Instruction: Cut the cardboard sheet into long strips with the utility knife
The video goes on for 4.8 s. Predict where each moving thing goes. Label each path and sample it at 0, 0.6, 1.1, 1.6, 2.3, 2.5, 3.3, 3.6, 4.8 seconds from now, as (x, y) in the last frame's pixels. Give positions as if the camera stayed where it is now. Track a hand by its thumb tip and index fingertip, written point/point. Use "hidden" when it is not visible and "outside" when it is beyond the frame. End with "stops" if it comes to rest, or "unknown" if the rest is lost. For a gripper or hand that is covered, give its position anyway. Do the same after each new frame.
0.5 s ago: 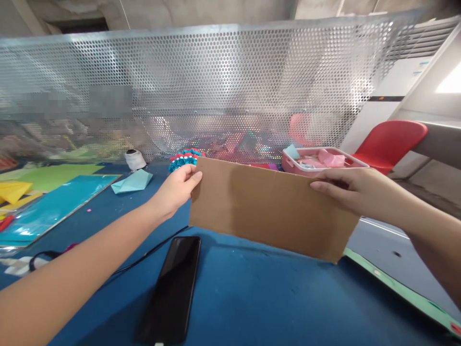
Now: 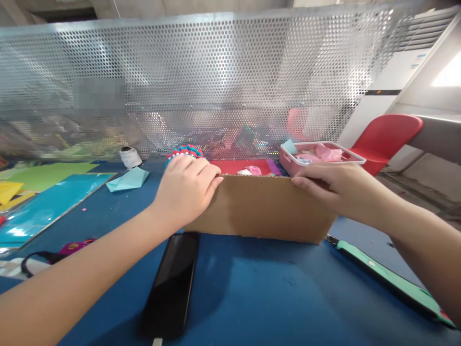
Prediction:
brown cardboard sheet: (259, 207) (261, 207) (259, 205) (258, 205) (255, 205) (254, 206) (255, 208) (256, 210) (249, 219)
green utility knife: (389, 279) (389, 279) (389, 279) (389, 279) (389, 279) (389, 279) hidden hidden (365, 245)
left hand: (219, 177)/(215, 177) (225, 179)/(218, 188) (229, 181)/(222, 182) (231, 193)/(226, 165) (236, 191)/(225, 170) (237, 192)/(224, 172) (239, 196)/(217, 190) (240, 203)/(216, 198) (232, 233)/(238, 238)
right hand: (295, 179)/(304, 191) (290, 178)/(318, 192) (287, 174)/(306, 191) (286, 189)/(275, 177) (276, 190)/(274, 176) (277, 190)/(275, 179) (278, 192)/(278, 187) (283, 199)/(282, 198) (366, 247)/(348, 234)

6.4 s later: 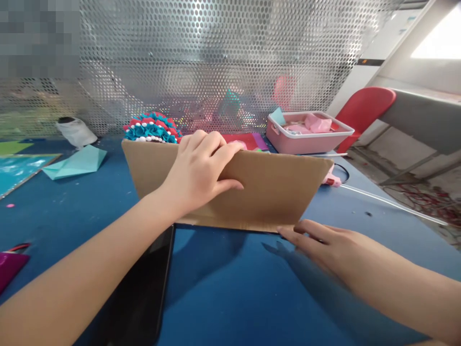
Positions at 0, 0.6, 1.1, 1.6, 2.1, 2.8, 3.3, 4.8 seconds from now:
brown cardboard sheet: (234, 187) (234, 187) (233, 187) (233, 187) (232, 188) (232, 190) (236, 189) (258, 193)
green utility knife: (306, 235) (306, 232) (302, 230) (323, 233) (354, 231) (335, 202) (341, 206) hidden
black smartphone: (140, 286) (140, 286) (140, 286) (140, 286) (140, 286) (140, 286) (140, 299) (141, 297)
left hand: (240, 184)/(239, 151) (243, 183)/(233, 151) (251, 185)/(232, 156) (252, 186)/(233, 155) (249, 183)/(236, 149) (195, 220)/(184, 185) (170, 233)/(162, 229) (191, 178)/(180, 168)
right hand: (323, 247)/(279, 237) (312, 238)/(269, 224) (309, 235)/(269, 224) (342, 243)/(291, 228) (354, 235)/(318, 231) (305, 199)/(317, 198) (313, 202)/(320, 201) unknown

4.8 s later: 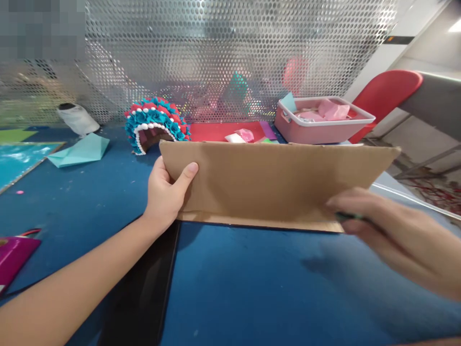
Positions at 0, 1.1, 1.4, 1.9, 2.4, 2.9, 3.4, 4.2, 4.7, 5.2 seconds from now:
brown cardboard sheet: (267, 184) (267, 185) (267, 186) (267, 186) (269, 183) (316, 200) (311, 202) (316, 202) (313, 202) (309, 196)
green utility knife: hidden (344, 246) (354, 252) (365, 252) (365, 237) (359, 261) (350, 262) (363, 265) (398, 276) hidden
left hand: (195, 166)/(183, 157) (198, 178)/(183, 164) (198, 178)/(184, 165) (197, 179)/(183, 166) (208, 177)/(193, 164) (233, 199)/(223, 175) (230, 199)/(222, 176) (231, 198)/(223, 175) (231, 198)/(222, 176) (234, 195)/(226, 173)

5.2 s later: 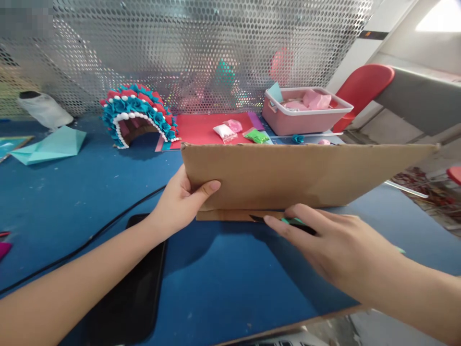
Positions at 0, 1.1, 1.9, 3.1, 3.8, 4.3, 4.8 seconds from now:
brown cardboard sheet: (292, 178) (287, 178) (294, 177) (242, 78) (221, 123) (220, 120) (220, 127)
green utility knife: hidden (327, 230) (377, 240) (314, 191) stops
long cardboard strip: hidden hidden hidden (326, 104) (271, 134) (292, 119) (266, 132)
left hand: (220, 181)/(212, 161) (221, 184)/(214, 163) (216, 183)/(210, 159) (219, 196)/(233, 192) (217, 197)/(224, 191) (216, 195)/(225, 189) (231, 211)/(236, 188)

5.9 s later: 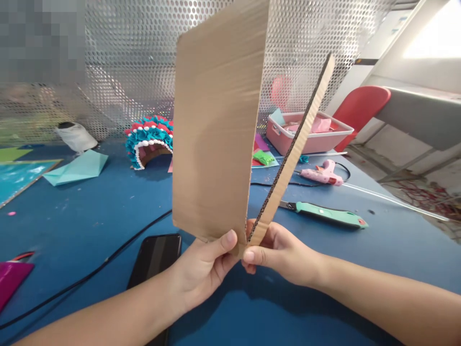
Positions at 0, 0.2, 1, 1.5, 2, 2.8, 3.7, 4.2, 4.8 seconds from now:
brown cardboard sheet: (216, 130) (204, 125) (191, 177) (198, 184) (198, 184) (198, 184) (195, 174) (188, 149) (216, 245)
green utility knife: (326, 214) (326, 214) (326, 214) (326, 214) (326, 214) (326, 214) (326, 214) (299, 211) (332, 220)
long cardboard strip: (295, 149) (326, 151) (261, 191) (295, 192) (261, 243) (274, 244) (250, 142) (257, 146) (257, 146)
left hand: (243, 232)/(252, 234) (233, 230)/(238, 230) (181, 206)/(200, 215) (234, 246)/(237, 237) (221, 252)/(229, 251) (215, 257)/(223, 251) (198, 225)/(210, 204) (161, 183)/(170, 166) (128, 98)/(136, 114)
right hand: (246, 263)/(244, 256) (250, 252)/(252, 252) (228, 256)/(225, 285) (241, 304)/(251, 316) (311, 240)/(300, 246) (341, 239)/(332, 243) (276, 156)/(265, 150) (285, 200)/(285, 186) (327, 224)/(315, 208)

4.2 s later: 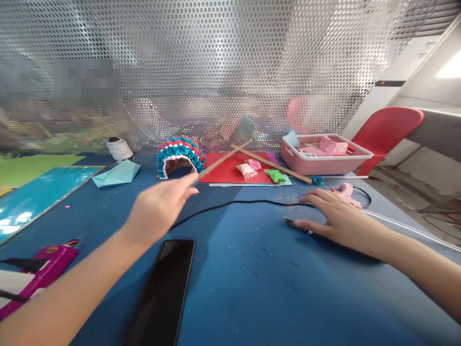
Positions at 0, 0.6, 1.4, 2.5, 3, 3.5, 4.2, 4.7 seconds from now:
brown cardboard sheet: (212, 166) (228, 251) (298, 284) (286, 282) (299, 288) (292, 280) (284, 273) (284, 273)
green utility knife: (310, 230) (346, 245) (333, 239) hidden (361, 257) (331, 240) (222, 213) (218, 214)
left hand: (189, 192)/(197, 179) (177, 130)/(177, 138) (233, 220)/(227, 203) (214, 310)/(214, 250) (235, 312)/(226, 257) (238, 292)/(224, 244) (249, 275)/(228, 227) (244, 270)/(223, 223)
right hand: (296, 218)/(298, 205) (341, 248)/(329, 231) (329, 246)/(318, 238) unknown

